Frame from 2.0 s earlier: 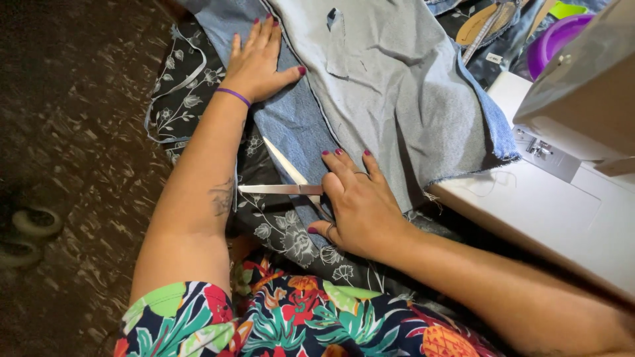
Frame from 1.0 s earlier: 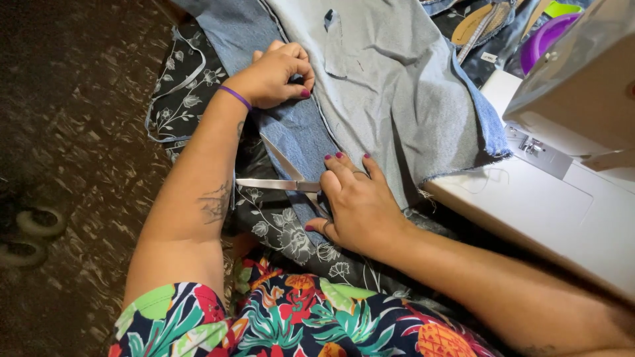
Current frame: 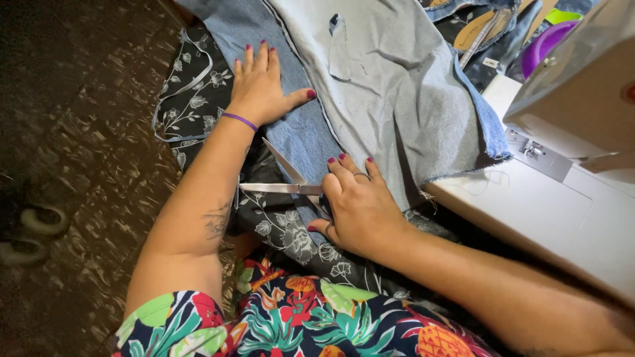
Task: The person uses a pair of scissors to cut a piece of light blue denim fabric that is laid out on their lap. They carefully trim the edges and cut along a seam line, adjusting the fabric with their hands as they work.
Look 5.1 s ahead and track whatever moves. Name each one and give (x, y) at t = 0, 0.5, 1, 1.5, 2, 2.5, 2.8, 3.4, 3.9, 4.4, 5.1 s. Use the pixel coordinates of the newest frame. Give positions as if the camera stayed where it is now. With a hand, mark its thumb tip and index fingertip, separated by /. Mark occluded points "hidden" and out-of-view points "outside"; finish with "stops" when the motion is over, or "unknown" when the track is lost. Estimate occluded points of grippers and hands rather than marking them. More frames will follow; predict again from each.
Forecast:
metal scissors: (303, 189) (303, 191) (302, 191) (301, 191) (302, 192) (302, 193) (302, 194) (306, 212) (289, 209) stops
light blue denim piece: (355, 100) (355, 101) (355, 100) (354, 101) (353, 102) (350, 103) (347, 105) (332, 116) (336, 112) stops
left hand: (315, 90)/(273, 48) (299, 86)/(301, 65) (291, 83)/(301, 86) (308, 81)/(303, 70) (311, 78)/(290, 48) (280, 56)/(263, 43) (228, 49)/(214, 38) (213, 107)/(210, 93) (225, 62)/(247, 63) (228, 48)/(250, 51) (232, 50)/(249, 54)
right hand: (311, 230)/(331, 188) (311, 231)/(330, 187) (311, 232)/(330, 189) (310, 230)/(330, 188) (312, 231)/(331, 189) (311, 231)/(329, 189) (312, 238)/(330, 195) (323, 268)/(339, 216) (307, 226)/(312, 204) (308, 231)/(312, 200) (308, 232)/(312, 200)

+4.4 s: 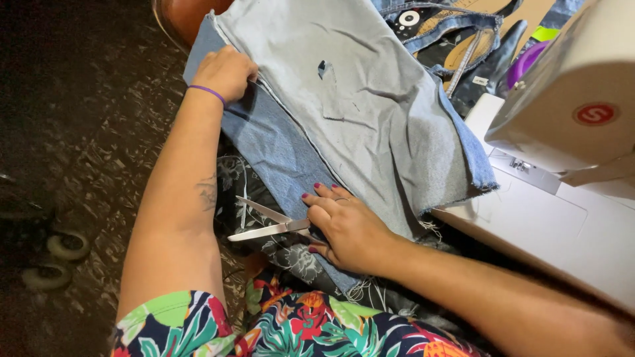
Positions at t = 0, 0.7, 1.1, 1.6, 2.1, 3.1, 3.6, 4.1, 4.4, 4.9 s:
metal scissors: (293, 225) (293, 227) (293, 225) (293, 226) (294, 225) (349, 148) (393, 121) (300, 195) (299, 239) (348, 251)
light blue denim piece: (336, 133) (337, 134) (337, 133) (337, 134) (337, 132) (328, 150) (309, 162) (285, 166) (288, 164) (305, 155)
left hand: (232, 80)/(253, 81) (236, 82)/(252, 85) (246, 94)/(264, 94) (253, 86)/(266, 80) (243, 78)/(254, 83) (326, 174)/(319, 141) (346, 265)/(340, 213) (294, 268)/(300, 221) (291, 266)/(295, 228) (326, 114)/(304, 105)
right hand: (310, 251)/(313, 220) (310, 251)/(313, 220) (310, 250)/(312, 219) (310, 251)/(311, 219) (310, 251)/(311, 219) (394, 180)/(395, 170) (446, 158)/(429, 143) (340, 191)/(343, 191) (343, 240)/(328, 238) (375, 240)/(367, 245)

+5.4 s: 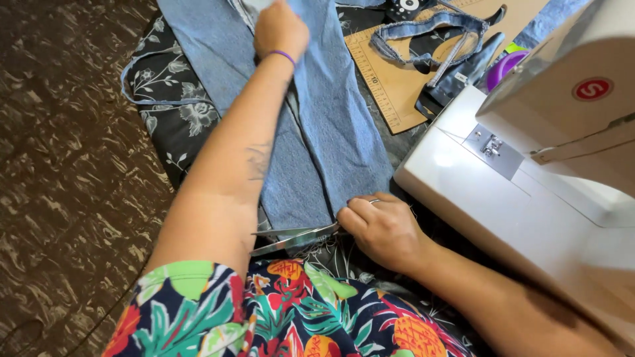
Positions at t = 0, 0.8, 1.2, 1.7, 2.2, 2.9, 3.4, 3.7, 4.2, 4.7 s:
metal scissors: (317, 232) (351, 201) (340, 194) (327, 212) (359, 180) (345, 174) (335, 191) (345, 177) (336, 181) (361, 178)
light blue denim piece: (296, 99) (291, 116) (292, 118) (293, 120) (293, 118) (282, 122) (276, 130) stops
left hand: (291, 19)/(290, 19) (293, 70)/(273, 49) (298, 89)/(284, 74) (300, 96)/(283, 72) (310, 154)/(294, 120) (304, 229)/(305, 227) (311, 245)/(310, 229) (292, 231)/(288, 239) (304, 236)/(297, 242) (318, 188)/(305, 175)
right hand: (348, 213)/(354, 223) (349, 219)/(357, 194) (359, 215)/(361, 202) (350, 221)/(357, 219) (362, 203)/(370, 190) (348, 201)/(360, 186) (334, 219)/(345, 198) (345, 214)/(355, 200) (333, 220)/(346, 208) (338, 216)/(356, 205)

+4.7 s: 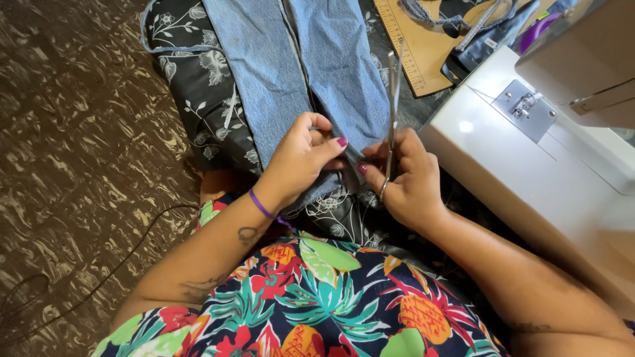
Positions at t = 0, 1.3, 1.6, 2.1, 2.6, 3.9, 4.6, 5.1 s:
metal scissors: (391, 129) (346, 173) (347, 163) (359, 154) (361, 147) (374, 126) (415, 197) (401, 210)
left hand: (344, 140)/(330, 128) (336, 125)/(341, 96) (339, 121)/(341, 83) (339, 95)/(332, 64) (335, 100)/(336, 84) (324, 130)/(322, 110) (312, 167)/(305, 177) (338, 184)/(332, 186)
right hand: (364, 167)/(384, 157) (380, 180)/(374, 174) (378, 186)/(376, 166) (357, 195)/(369, 162) (358, 177)/(366, 154) (363, 169)/(375, 145) (446, 252)/(464, 216) (450, 233)/(430, 217)

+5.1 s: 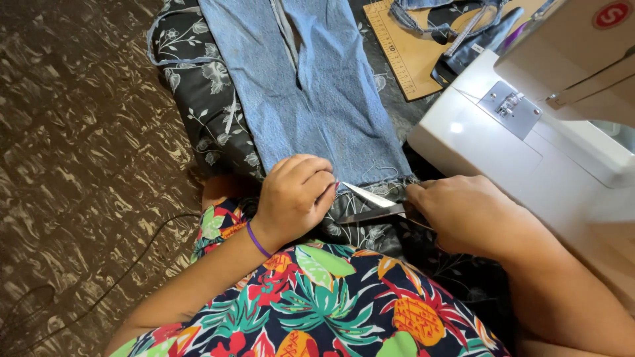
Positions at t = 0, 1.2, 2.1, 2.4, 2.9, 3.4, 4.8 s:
light blue denim piece: (300, 84) (299, 80) (300, 81) (299, 80) (301, 80) (303, 80) (316, 83)
left hand: (334, 181)/(329, 183) (341, 180)/(336, 178) (344, 183)/(338, 182) (336, 182)/(331, 179) (335, 184)/(340, 180) (320, 173)/(326, 170) (324, 60)/(309, 46)
right hand: (445, 228)/(426, 213) (344, 180)/(343, 164) (341, 178)/(337, 173) (332, 174)/(328, 171) (342, 171)/(343, 178) (341, 183)/(349, 188) (344, 197)/(346, 196)

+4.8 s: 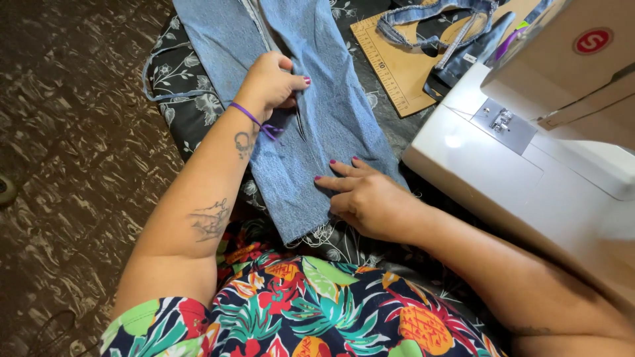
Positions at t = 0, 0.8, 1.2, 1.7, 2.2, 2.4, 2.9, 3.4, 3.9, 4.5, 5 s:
left hand: (309, 80)/(294, 68) (290, 54)/(281, 50) (283, 50)/(277, 43) (292, 44)/(281, 32) (283, 31)/(275, 8) (260, 31)/(262, 10) (245, 27)/(254, 15) (270, 61)/(268, 28) (311, 148)/(318, 115) (301, 133)/(276, 100) (211, 115)/(212, 104)

